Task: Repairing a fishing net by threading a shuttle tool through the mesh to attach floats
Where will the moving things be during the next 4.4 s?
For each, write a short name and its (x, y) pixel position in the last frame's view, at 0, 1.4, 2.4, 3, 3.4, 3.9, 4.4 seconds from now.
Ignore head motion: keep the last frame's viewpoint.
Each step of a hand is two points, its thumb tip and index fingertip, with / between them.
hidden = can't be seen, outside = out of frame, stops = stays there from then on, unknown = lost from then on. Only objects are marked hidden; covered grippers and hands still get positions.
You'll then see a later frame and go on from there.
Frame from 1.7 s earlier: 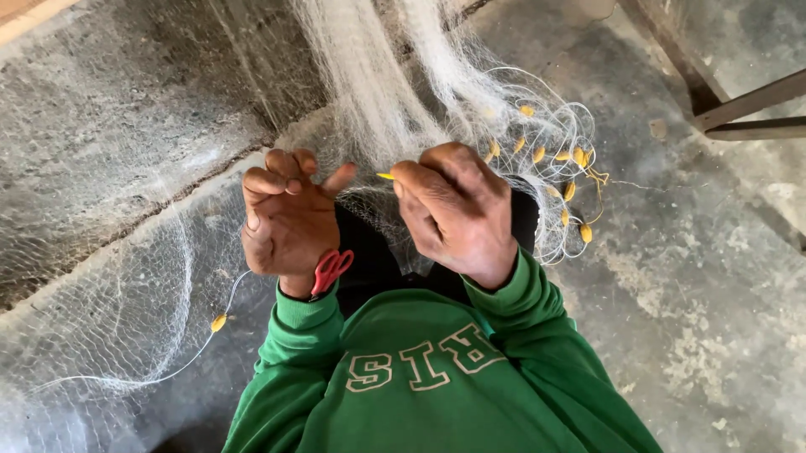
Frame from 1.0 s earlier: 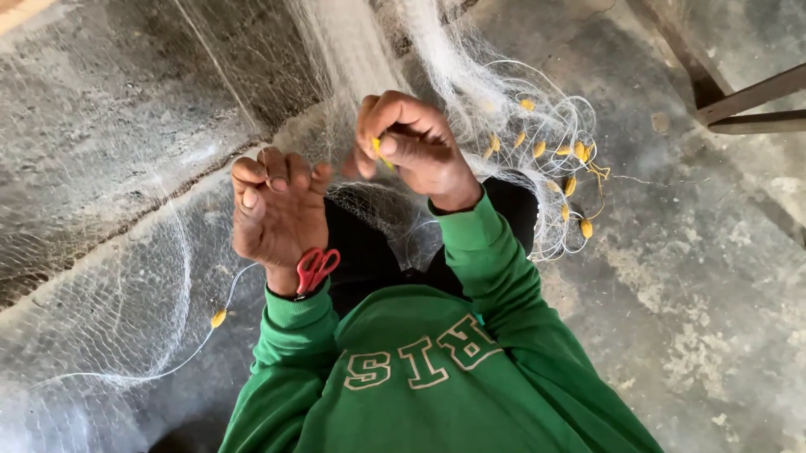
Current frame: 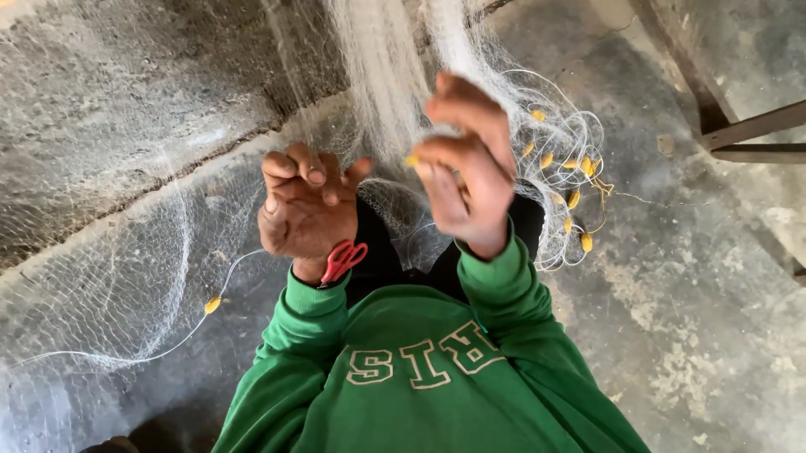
yellow netting shuttle: (414, 161) (355, 178) (496, 270) (423, 414) (383, 257) (360, 140) (351, 198)
small red-handled scissors: (340, 263) (348, 267) (366, 240) (369, 226) (359, 237) (357, 248) (360, 248)
white fishing net with yellow floats: (384, 120) (397, 117) (402, 110) (403, 108) (400, 111) (378, 99) (391, 101)
left hand: (279, 202)/(290, 176) (296, 229)/(284, 203) (321, 199)/(313, 161) (374, 149)/(339, 158) (318, 159)/(333, 155) (317, 166)/(333, 172) (332, 160)/(349, 173)
right hand: (428, 147)/(420, 147) (360, 178)/(358, 178) (501, 308)/(503, 317) (425, 395)/(422, 387) (398, 250)/(402, 263) (378, 137)/(382, 149) (353, 202)/(337, 178)

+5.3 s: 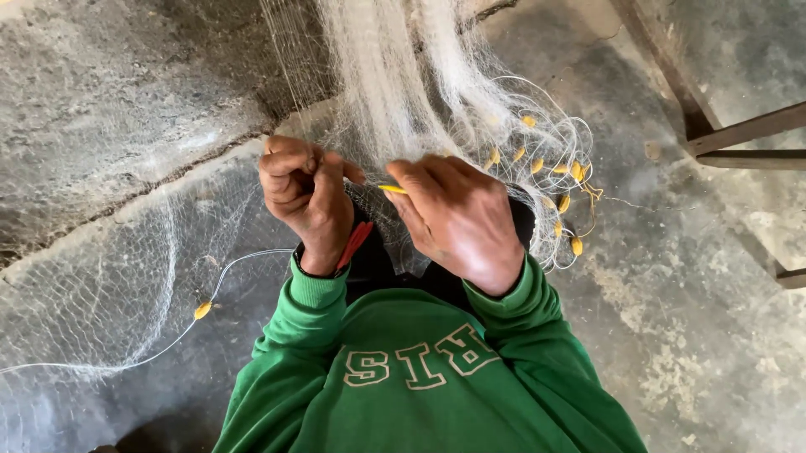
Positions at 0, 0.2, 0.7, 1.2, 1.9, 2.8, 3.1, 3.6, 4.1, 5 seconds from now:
yellow netting shuttle: (398, 190) (401, 208) (424, 245) (427, 256) (396, 345) (353, 183) (329, 197) (464, 168) (365, 239) (446, 228)
small red-handled scissors: (353, 247) (351, 245) (346, 245) (342, 248) (348, 250) (334, 267) (346, 263) (329, 249) (347, 253) (355, 252)
left hand: (330, 154)/(309, 168) (326, 151)/(303, 165) (314, 152)/(292, 167) (308, 154)/(292, 174) (328, 188)/(328, 176) (303, 174)/(318, 189) (325, 162)/(339, 179) (333, 177)/(299, 143) (360, 193)/(303, 150) (356, 173)/(328, 160)
right hand: (389, 186)/(392, 171) (395, 193)/(391, 196) (408, 220)/(392, 225) (413, 234)/(394, 240) (387, 380)/(368, 318) (356, 180)/(351, 181) (339, 195)/(322, 183) (462, 179)/(455, 176) (374, 240)/(364, 233) (421, 219)/(429, 233)

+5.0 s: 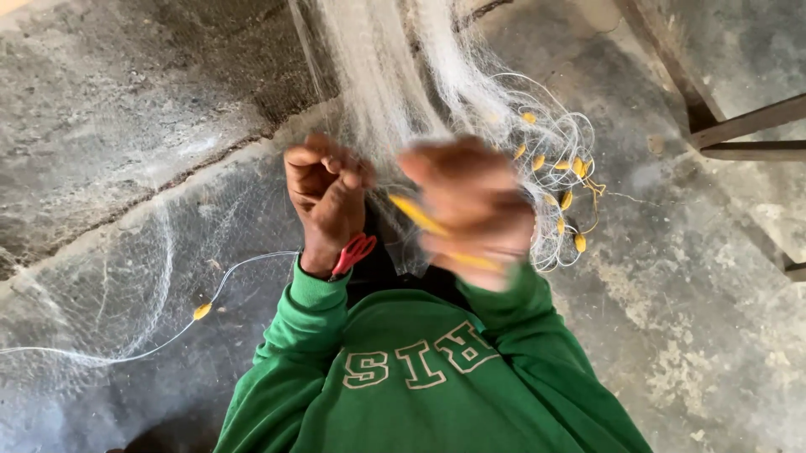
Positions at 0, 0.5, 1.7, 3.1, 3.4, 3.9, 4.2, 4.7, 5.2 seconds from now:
yellow netting shuttle: (440, 232) (420, 201) (370, 215) (315, 203) (312, 200) (313, 198) (304, 204) (312, 213) (309, 217)
small red-handled scissors: (351, 255) (345, 248) (353, 260) hidden (329, 252) (356, 246) (371, 242) (365, 185) (356, 185)
left hand: (350, 177)/(322, 164) (345, 175)/(301, 159) (284, 190)/(316, 170) (225, 198)/(304, 218) (226, 194)/(302, 213) (230, 188)/(300, 212) (216, 201)/(290, 218) (227, 223)/(303, 222) (226, 232)/(303, 227)
right hand: (415, 222)/(423, 237) (430, 195)/(424, 208) (373, 230)/(352, 195) (302, 268)/(293, 251) (303, 281)/(284, 264) (335, 260)/(317, 254) (379, 238)/(391, 243) (373, 196)/(355, 176) (353, 195)/(357, 185)

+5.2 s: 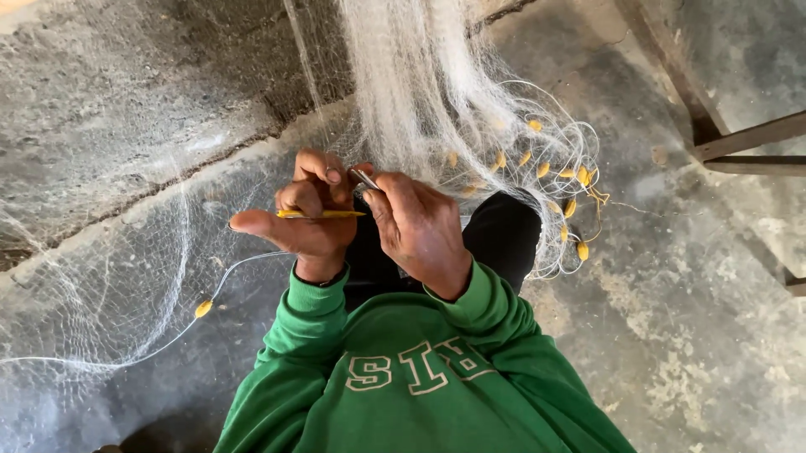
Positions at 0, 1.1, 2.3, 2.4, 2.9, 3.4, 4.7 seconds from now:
small red-handled scissors: (369, 184) (357, 169) (357, 172) (357, 174) (361, 172) (359, 169) (343, 174)
left hand: (238, 226)/(313, 224) (233, 230)/(310, 227) (229, 223)/(308, 228) (229, 222)/(308, 228) (234, 216)/(312, 226) (228, 209)/(308, 221) (240, 238)/(320, 225)
right hand: (366, 194)/(370, 184) (357, 174)/(357, 174) (363, 181)/(352, 174) (364, 182)/(352, 173) (368, 174)/(361, 174) (366, 172)/(362, 176) (348, 171)/(356, 178)

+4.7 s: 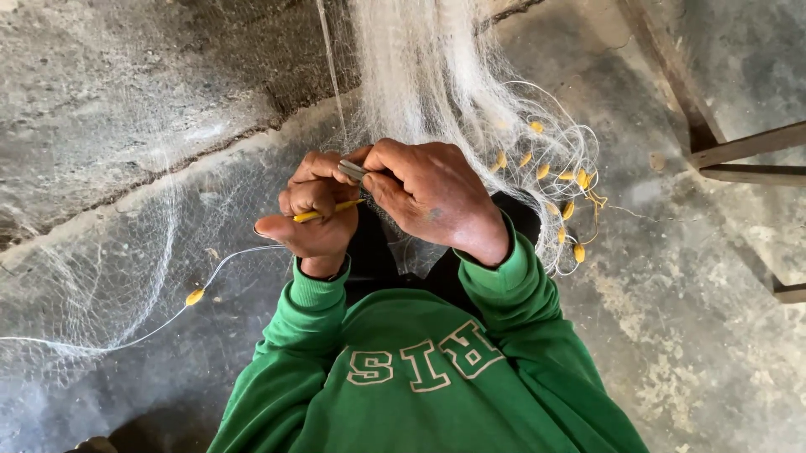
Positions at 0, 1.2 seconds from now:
yellow netting shuttle: (329, 210) (298, 201)
small red-handled scissors: (359, 174) (391, 275)
left hand: (251, 235)/(330, 223) (203, 172)/(283, 214)
right hand: (364, 171)/(372, 178) (396, 280)/(394, 284)

